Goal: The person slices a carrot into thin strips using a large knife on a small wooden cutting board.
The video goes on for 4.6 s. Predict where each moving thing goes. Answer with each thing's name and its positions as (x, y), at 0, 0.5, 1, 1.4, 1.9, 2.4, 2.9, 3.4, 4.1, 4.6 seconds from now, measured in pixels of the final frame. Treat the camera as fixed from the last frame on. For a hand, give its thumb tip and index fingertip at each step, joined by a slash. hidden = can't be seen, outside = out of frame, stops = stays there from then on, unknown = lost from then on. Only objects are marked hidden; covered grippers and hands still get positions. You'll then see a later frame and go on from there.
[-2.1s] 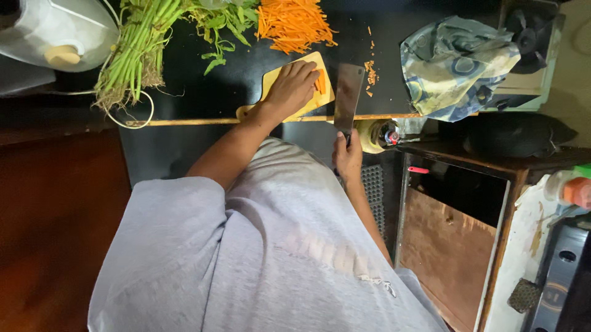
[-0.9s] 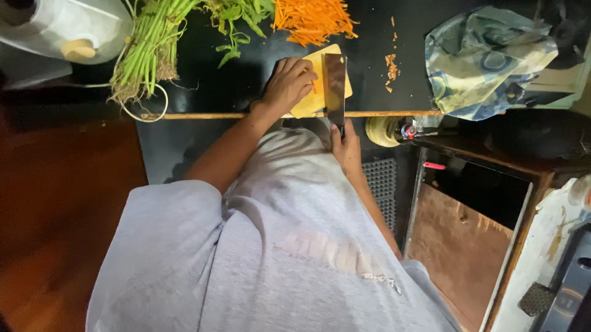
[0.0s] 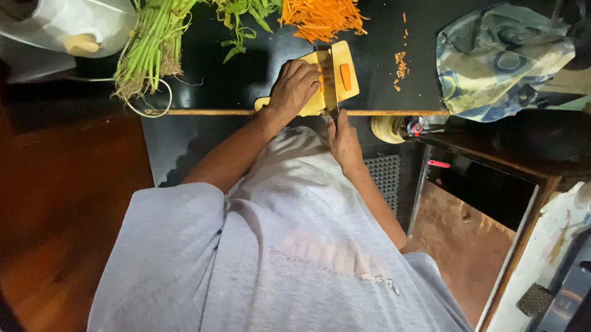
right hand: (330, 120)/(336, 120) (329, 127)/(336, 117) (328, 127)/(335, 119) (330, 119)/(336, 114) (331, 120)/(338, 112) (331, 122)/(337, 114) (325, 118)/(333, 104) (322, 120)/(327, 115) (336, 123)/(344, 110) (336, 121)/(340, 117)

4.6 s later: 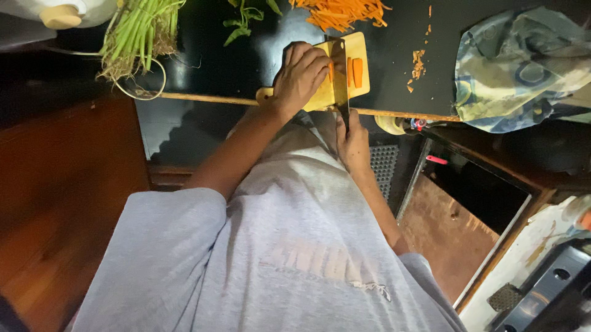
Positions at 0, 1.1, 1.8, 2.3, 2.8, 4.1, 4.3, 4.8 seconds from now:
large cleaver knife: (341, 77) (338, 68) (336, 70) (337, 69) (330, 68) (335, 68) (334, 65) (331, 48)
left hand: (326, 71)/(328, 60) (328, 70)/(331, 50) (326, 73)/(327, 49) (326, 72)/(326, 48) (325, 70)/(325, 44) (323, 70)/(324, 49) stops
right hand: (340, 117)/(344, 113) (330, 108)/(336, 100) (328, 109)/(334, 105) (330, 107)/(337, 102) (327, 110)/(334, 105) (329, 107)/(334, 104) (328, 106)/(334, 102) (330, 89)/(337, 87)

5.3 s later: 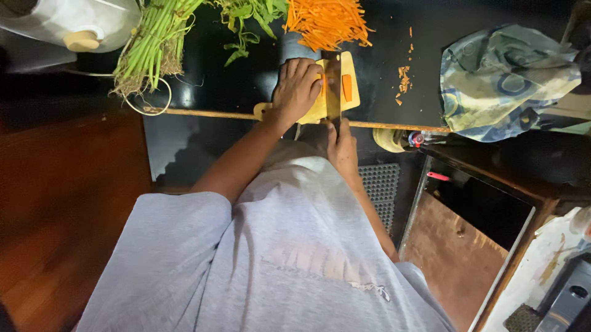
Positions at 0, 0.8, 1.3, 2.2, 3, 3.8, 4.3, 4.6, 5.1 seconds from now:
large cleaver knife: (333, 89) (324, 86) (327, 95) (338, 86) (333, 92) (330, 93) (326, 93) (319, 92) (320, 74)
left hand: (321, 83)/(320, 71) (318, 82)/(317, 77) (319, 85)/(315, 77) (324, 81)/(317, 80) (322, 89)/(318, 85) (316, 84)/(316, 73) stops
right hand: (330, 125)/(333, 121) (322, 126)/(329, 118) (325, 135)/(333, 125) (332, 123)/(339, 120) (328, 129)/(336, 124) (327, 131)/(333, 126) (324, 130)/(330, 125) (320, 134)/(327, 126) (325, 114)/(325, 115)

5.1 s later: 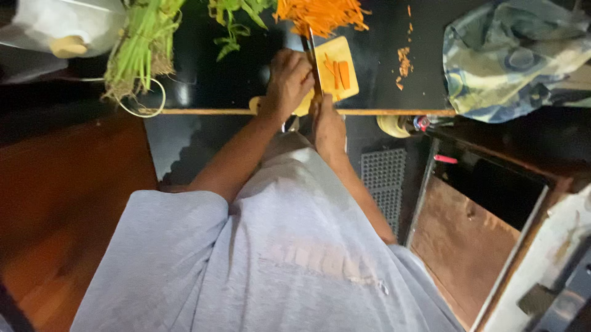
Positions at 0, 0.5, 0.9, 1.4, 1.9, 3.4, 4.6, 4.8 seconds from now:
large cleaver knife: (313, 65) (320, 60) (323, 61) (322, 63) (321, 61) (325, 89) (315, 67) (321, 57)
right hand: (320, 106)/(320, 107) (317, 102)/(325, 99) (320, 100)/(328, 94) (320, 102)/(328, 96) (319, 99)/(326, 95) (327, 130)/(336, 125) (320, 109)/(327, 102) (320, 96)/(329, 83)

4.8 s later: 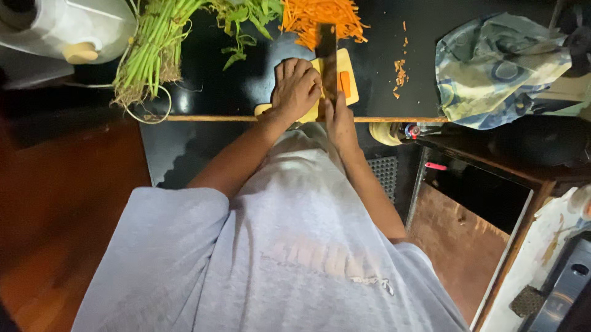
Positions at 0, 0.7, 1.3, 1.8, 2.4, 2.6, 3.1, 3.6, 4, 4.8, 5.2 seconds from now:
large cleaver knife: (329, 65) (347, 91) (331, 90) (320, 81) (362, 88) (357, 91) (347, 86) (335, 87) (336, 91) (327, 87) (329, 80)
orange carrot piece: hidden (325, 86) (304, 86) (306, 84) hidden hidden hidden hidden (316, 83) stops
left hand: (318, 88)/(316, 81) (330, 98)/(324, 72) (295, 74)/(300, 57) (298, 86)/(304, 67) (318, 92)/(328, 79) (319, 92)/(324, 78) (310, 98)/(321, 90) (311, 89)/(312, 79) (316, 90)/(315, 76) stops
right hand: (327, 102)/(336, 90) (342, 128)/(347, 122) (330, 126)/(337, 114) (323, 115)/(329, 111) (352, 123)/(354, 123) (350, 123)/(353, 117) (345, 121)/(348, 119) (338, 121)/(345, 124) (337, 127)/(343, 121) (324, 125)/(332, 120) (326, 115)/(330, 109)

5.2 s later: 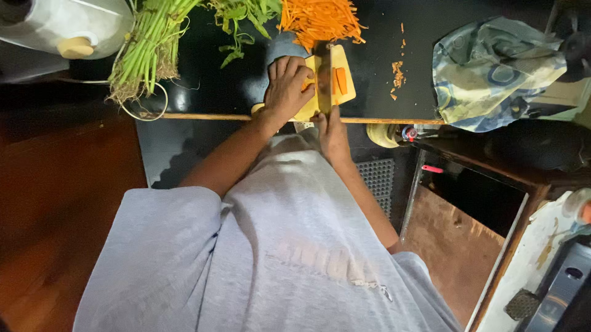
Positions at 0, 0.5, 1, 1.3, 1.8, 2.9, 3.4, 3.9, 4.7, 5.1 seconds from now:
large cleaver knife: (324, 79) (323, 80) (340, 81) (348, 82) (322, 95) (351, 95) (347, 99) (344, 97) (340, 95) (342, 102)
left hand: (313, 87)/(309, 75) (311, 85)/(308, 71) (307, 82)/(308, 65) (311, 86)/(308, 80) (305, 76)/(305, 58) (329, 97)/(335, 83) (325, 97)/(330, 88) (325, 95)/(326, 85) (328, 91)/(325, 81) (332, 94)/(329, 85)
right hand: (321, 114)/(326, 108) (321, 117)/(320, 108) (334, 118)/(335, 121) (340, 116)/(341, 122) (328, 130)/(333, 126) (346, 129)/(345, 126) (345, 134)/(346, 125) (342, 132)/(347, 125) (339, 135)/(354, 119) (336, 136)/(348, 115)

